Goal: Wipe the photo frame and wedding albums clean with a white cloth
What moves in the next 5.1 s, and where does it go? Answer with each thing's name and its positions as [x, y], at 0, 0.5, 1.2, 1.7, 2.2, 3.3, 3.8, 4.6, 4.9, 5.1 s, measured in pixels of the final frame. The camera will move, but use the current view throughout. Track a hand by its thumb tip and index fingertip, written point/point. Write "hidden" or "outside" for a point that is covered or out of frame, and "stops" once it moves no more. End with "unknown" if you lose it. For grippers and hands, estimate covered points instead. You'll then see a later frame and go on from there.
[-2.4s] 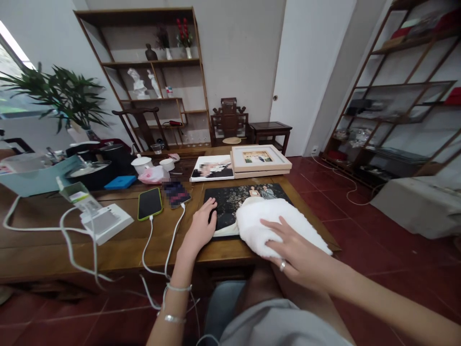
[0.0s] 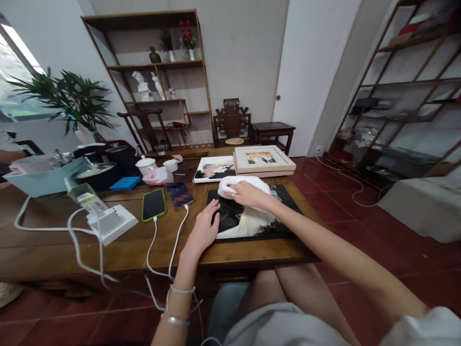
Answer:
white fluffy cloth: [243, 187] [246, 188] [242, 219] [284, 202] [291, 208] [305, 225] [281, 187] [271, 186] [274, 221] [278, 229]
left hand: [220, 213]/[224, 207] [220, 213]/[225, 207] [208, 203]/[211, 191] [224, 212]/[223, 203] stops
right hand: [227, 193]/[229, 194] [235, 193]/[233, 192] [228, 250]/[219, 245] [274, 212]/[269, 211] [281, 225]/[274, 224] [304, 250]/[294, 248] [269, 193]/[267, 194] [259, 193]/[256, 193] [261, 228]/[253, 225] [265, 258]/[256, 255]

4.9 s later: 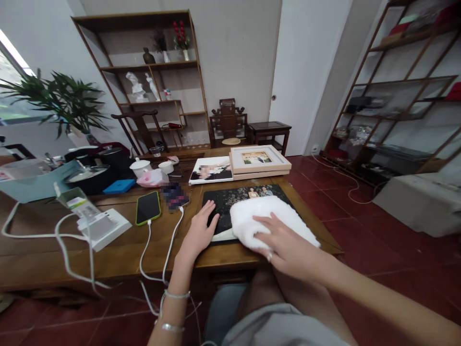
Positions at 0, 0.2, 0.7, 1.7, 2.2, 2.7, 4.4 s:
white fluffy cloth: [269, 222] [272, 230] [253, 191] [245, 205] [268, 193] [228, 225] [314, 177]
dark wedding photo frame with white back and gold stand: [250, 212] [250, 212] [250, 212] [250, 212] [250, 212] [250, 212] [236, 201]
left hand: [219, 215]/[219, 206] [219, 215]/[218, 206] [218, 215]/[219, 206] [215, 214]/[220, 206] [214, 215]/[220, 206] [183, 198]/[190, 191] [200, 209]/[202, 204]
right hand: [256, 230]/[249, 226] [260, 261]/[251, 258] [237, 203]/[236, 202] [232, 225]/[228, 222] [255, 201]/[252, 202] [220, 262]/[212, 255] [319, 166]/[323, 163]

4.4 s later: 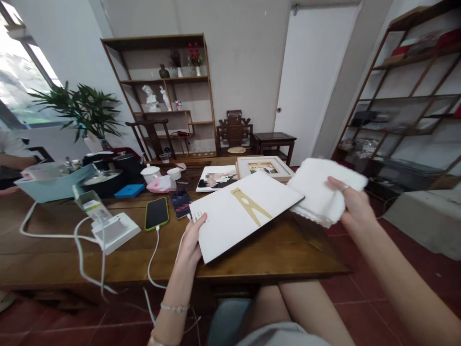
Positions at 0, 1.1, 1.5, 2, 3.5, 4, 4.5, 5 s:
white fluffy cloth: [323, 190] [302, 226] [300, 220] [283, 200] [286, 203] [308, 239] [283, 200] [293, 221]
dark wedding photo frame with white back and gold stand: [243, 210] [256, 226] stops
left hand: [208, 216]/[209, 211] [227, 229]/[216, 217] [226, 228]/[220, 214] [222, 225]/[222, 214] stops
right hand: [327, 180]/[332, 176] [316, 257]/[287, 248] [304, 240]/[285, 231] [281, 216]/[268, 212] [281, 213]/[276, 213] [315, 263]/[296, 263] [281, 214]/[269, 211] [294, 238]/[281, 236]

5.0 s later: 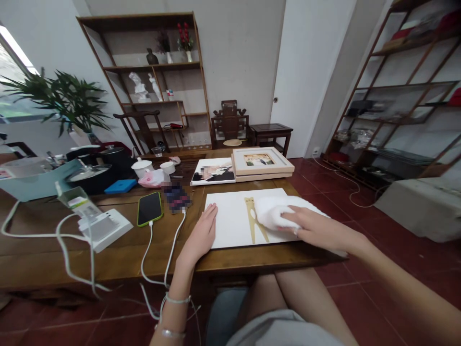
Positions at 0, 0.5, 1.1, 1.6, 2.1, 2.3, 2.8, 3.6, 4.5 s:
white fluffy cloth: [290, 212] [269, 206] [257, 194] [261, 234] [256, 212] [263, 239] [247, 198] [241, 203] [221, 192]
left hand: [216, 219]/[220, 208] [215, 219]/[221, 207] [218, 217]/[220, 207] [216, 218]/[221, 207] [216, 218]/[221, 207] [216, 219]/[220, 208] [215, 217]/[219, 207] [213, 211]/[214, 200] [220, 217]/[225, 209]
right hand: [291, 229]/[277, 227] [263, 226]/[250, 220] [248, 208]/[239, 208] [252, 262]/[240, 258] [252, 231]/[241, 232] [262, 269]/[249, 268] [237, 215]/[229, 215] [233, 221]/[225, 220] [213, 200]/[209, 202]

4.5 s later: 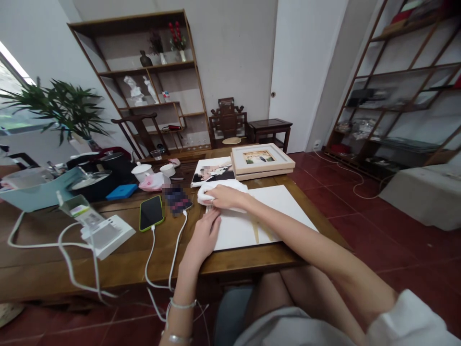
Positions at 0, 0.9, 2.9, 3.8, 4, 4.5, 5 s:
white fluffy cloth: [222, 192] [307, 222] [310, 222] [313, 231] [292, 206] [289, 207] [279, 197]
right hand: [214, 201]/[210, 203] [315, 242]/[304, 248] [315, 239]/[305, 242] [320, 247]/[312, 251] [289, 216]/[286, 220] [292, 223]/[283, 227] [272, 205]/[266, 207]

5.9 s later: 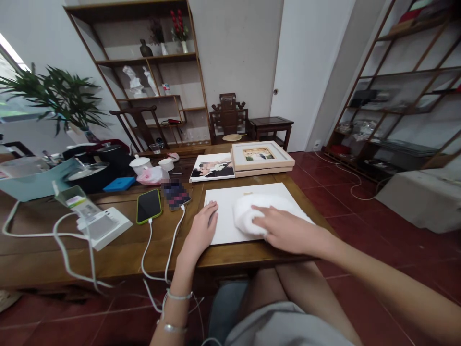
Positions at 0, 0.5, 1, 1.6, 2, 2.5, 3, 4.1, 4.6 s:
white fluffy cloth: [268, 213] [257, 218] [248, 198] [252, 228] [249, 199] [250, 218] [224, 188] [305, 220] [280, 187]
right hand: [268, 232]/[254, 232] [257, 238]/[243, 239] [242, 213]/[234, 213] [258, 249]/[245, 252] [243, 214]/[236, 216] [254, 234]/[245, 237] [207, 196]/[211, 196] [316, 240]/[304, 242] [272, 195]/[274, 197]

